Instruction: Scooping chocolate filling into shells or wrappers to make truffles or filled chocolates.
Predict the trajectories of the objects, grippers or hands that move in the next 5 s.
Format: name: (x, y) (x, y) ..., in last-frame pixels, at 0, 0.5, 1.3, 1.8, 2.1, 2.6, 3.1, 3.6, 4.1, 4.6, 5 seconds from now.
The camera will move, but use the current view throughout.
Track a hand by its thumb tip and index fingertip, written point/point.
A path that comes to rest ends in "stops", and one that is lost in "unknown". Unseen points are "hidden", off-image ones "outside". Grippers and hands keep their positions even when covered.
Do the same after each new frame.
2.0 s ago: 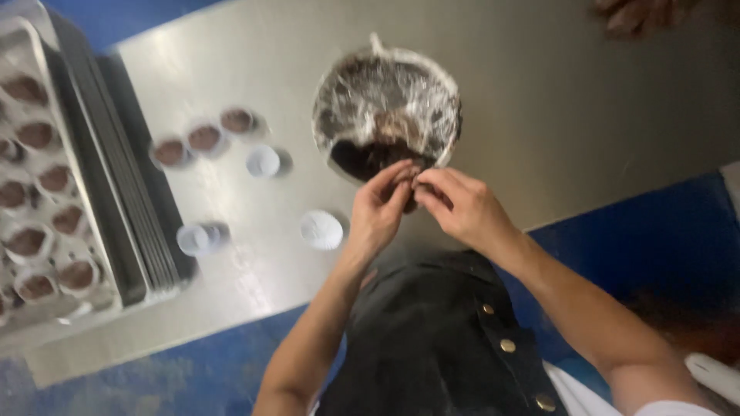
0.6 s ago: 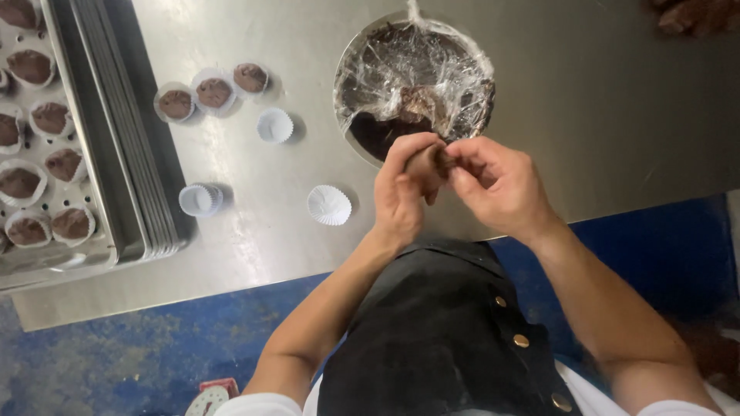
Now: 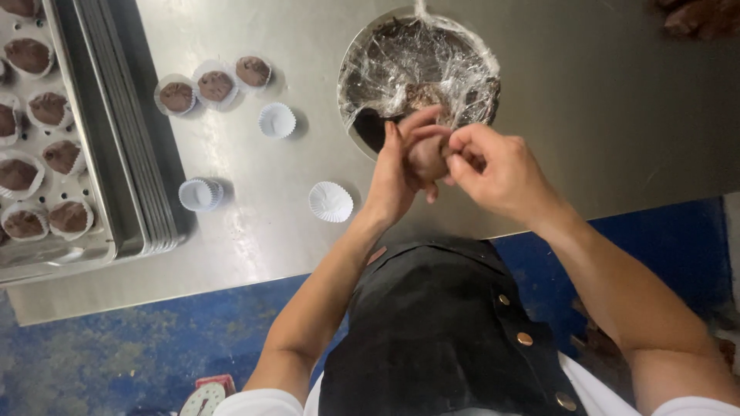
brown dough piece: (429, 157) (427, 158) (431, 172) (427, 189) (433, 200) (404, 209) (319, 215) (353, 190) (366, 192) (428, 179) (477, 168)
white paper cup: (331, 201) (331, 201) (331, 201) (331, 201) (331, 201) (331, 201) (319, 210) (350, 186) (365, 188) (429, 177) (478, 168)
white paper cup: hidden hidden hidden hidden hidden hidden hidden (294, 210) (313, 208) stops
left hand: (386, 125)/(447, 128) (393, 127)/(443, 134) (404, 141)/(439, 137) (401, 143)/(445, 154) (417, 158)/(449, 178) (217, 182)/(256, 159) (276, 204)/(295, 199) (252, 187)/(288, 188) (252, 184)/(253, 167) (407, 212)/(437, 178) (642, 239)/(699, 237)
right hand: (449, 166)/(450, 152) (448, 155)/(454, 146) (453, 177)/(457, 166) (433, 215)/(436, 163) (438, 212)/(437, 179) (405, 217)/(398, 196) (324, 227)/(306, 214) (341, 206)/(340, 177) (378, 207)/(372, 186) (439, 188)/(452, 164) (503, 169)/(526, 137)

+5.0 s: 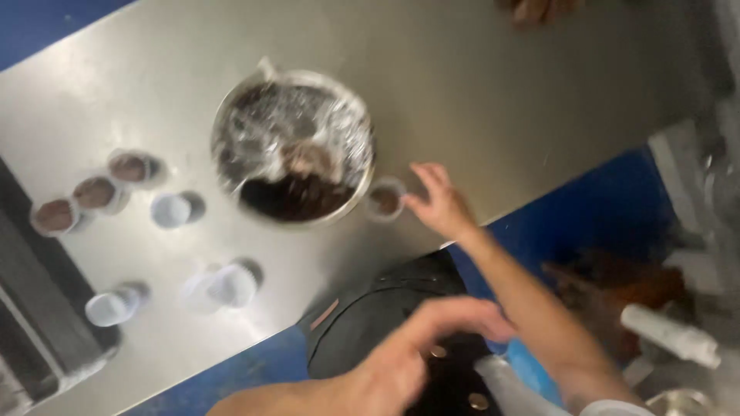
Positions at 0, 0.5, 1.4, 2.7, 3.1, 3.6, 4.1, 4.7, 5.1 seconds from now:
brown dough piece: hidden outside hidden (271, 295) (216, 296) (273, 277) (259, 242) (260, 212) (195, 221)
metal spoon: (358, 199) (358, 199) (358, 199) (358, 199) (358, 199) (308, 197) (275, 196) (276, 212) (302, 202)
left hand: (415, 382)/(501, 327) (576, 140)/(592, 157) (256, 215)/(312, 149) (271, 287)/(292, 274) (187, 308)/(207, 288) (267, 278)/(273, 260) (256, 241)/(263, 228) (229, 213)/(251, 197) (165, 223)/(183, 203)
right hand: (404, 200)/(415, 165) outside (293, 204)/(305, 123) (268, 298)/(252, 264) (361, 209)/(363, 196) (324, 210)/(328, 206) (285, 199)/(297, 201) (306, 225)/(284, 211) (327, 216)/(318, 204)

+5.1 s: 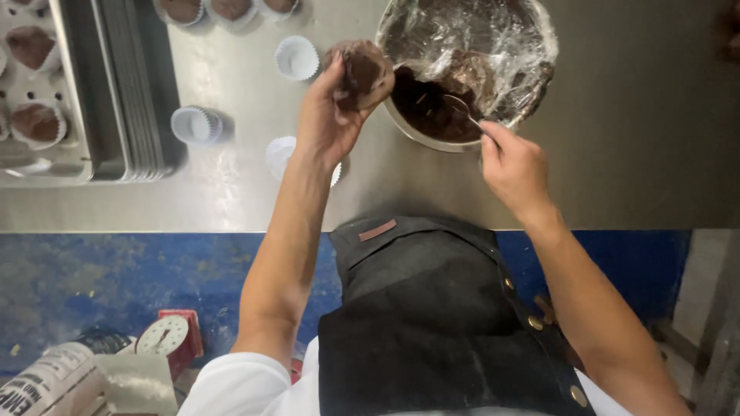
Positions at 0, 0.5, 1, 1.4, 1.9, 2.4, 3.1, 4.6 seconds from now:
brown dough piece: (360, 75) (367, 135) (393, 100) (429, 115) (451, 137) (454, 150) (454, 146) (445, 161)
metal spoon: (466, 111) (430, 115) (477, 122) hidden hidden hidden hidden hidden
left hand: (336, 61)/(357, 51) (361, 124)/(371, 114) (378, 96)/(392, 83) (426, 122)/(429, 91) (453, 146)/(465, 113) (457, 153)/(473, 132) (435, 144)/(448, 114) (418, 119)/(433, 98)
right hand: (486, 135)/(484, 119) (457, 132)/(449, 130) (490, 148)/(487, 129) (454, 143)/(456, 130) (481, 153)/(488, 150) (478, 161)/(482, 143) (471, 166)/(473, 156) (455, 167)/(460, 147)

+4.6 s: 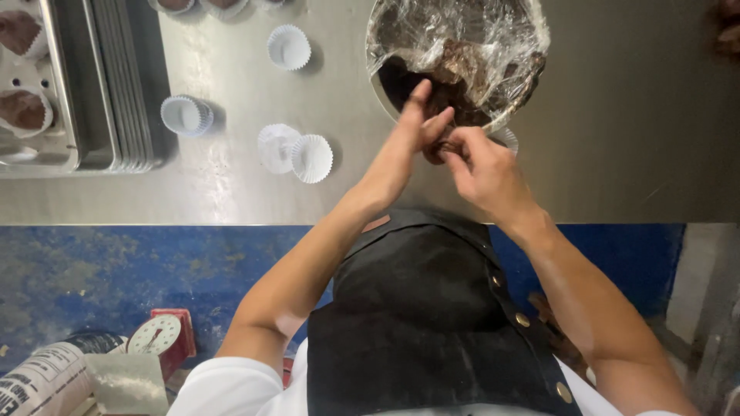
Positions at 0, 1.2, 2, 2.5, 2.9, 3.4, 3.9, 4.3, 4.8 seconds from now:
brown dough piece: (437, 147) (435, 145) (427, 147) (394, 167) (329, 188) (291, 140) (222, 81) (161, 25) (166, 37)
flattened white paper cup: (276, 148) (276, 148) (276, 148) (276, 148) (276, 148) (270, 132) (206, 71) (149, 24) (162, 33)
left hand: (409, 103)/(426, 85) (393, 94)/(463, 107) (410, 98)/(448, 138) (359, 133)/(406, 148) (283, 161)/(339, 163) (221, 150)/(264, 143) (222, 162)/(221, 150) (234, 161)/(223, 151) (237, 157)/(227, 150)
right hand: (447, 153)/(452, 132) (459, 157)/(461, 142) (442, 152)/(447, 143) (393, 174)/(393, 166) (314, 219)/(295, 170) (268, 157)/(259, 129) (198, 88)/(177, 50) (145, 31)/outside outside

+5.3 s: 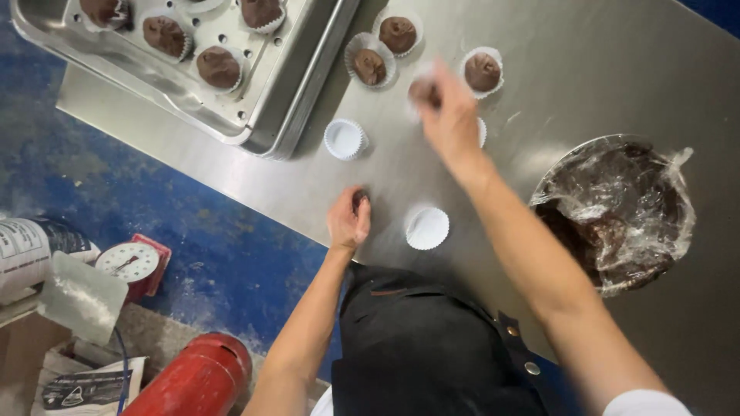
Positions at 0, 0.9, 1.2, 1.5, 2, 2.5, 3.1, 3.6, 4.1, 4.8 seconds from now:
brown dough piece: (578, 304) (578, 304) (578, 304) (587, 302) (520, 295) (407, 97) (416, 98) stops
white paper cup: (585, 301) (585, 301) (585, 301) (584, 299) (506, 283) (408, 98) (416, 100) stops
white paper cup: (480, 132) (480, 132) (480, 132) (480, 132) (480, 132) (480, 132) (465, 162) (609, 324) (617, 321) (617, 321)
dough ball in paper cup: (424, 92) (439, 57) stops
left hand: (365, 200)/(361, 190) (367, 203)/(363, 192) (367, 199)/(364, 189) (372, 180)/(382, 182) (385, 186)/(390, 187) (385, 190)/(384, 184) (379, 184)/(386, 185) outside outside outside
right hand: (416, 98)/(427, 67) (379, 111)/(373, 56) (455, 272)/(459, 248) (577, 318)/(591, 316) (505, 301)/(526, 280) (409, 122)/(409, 85) (466, 187)/(470, 186) (592, 327)/(599, 327) outside outside

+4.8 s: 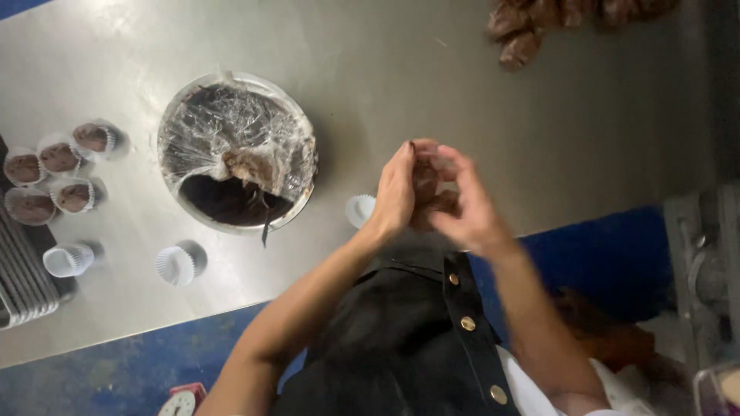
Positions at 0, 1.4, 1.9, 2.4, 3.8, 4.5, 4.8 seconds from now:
brown dough piece: (424, 181) (191, 263) (153, 324) (205, 283) (197, 230) (216, 192) (175, 205)
brown dough piece: (444, 208) (403, 173) stops
metal spoon: (266, 220) (266, 220) (266, 220) (260, 216) (229, 188) (236, 197) (236, 211)
left hand: (402, 145)/(430, 146) (108, 204)/(195, 166) (145, 340)/(172, 311) (196, 278)/(215, 271) (186, 225)/(198, 217) (186, 187)/(210, 177) (152, 199)/(169, 183)
right hand: (432, 215)/(441, 151) (138, 243)/(104, 202) (111, 320)/(107, 312) (234, 246)/(251, 222) (216, 197)/(222, 195) (252, 238)/(221, 219) (227, 255)/(218, 240)

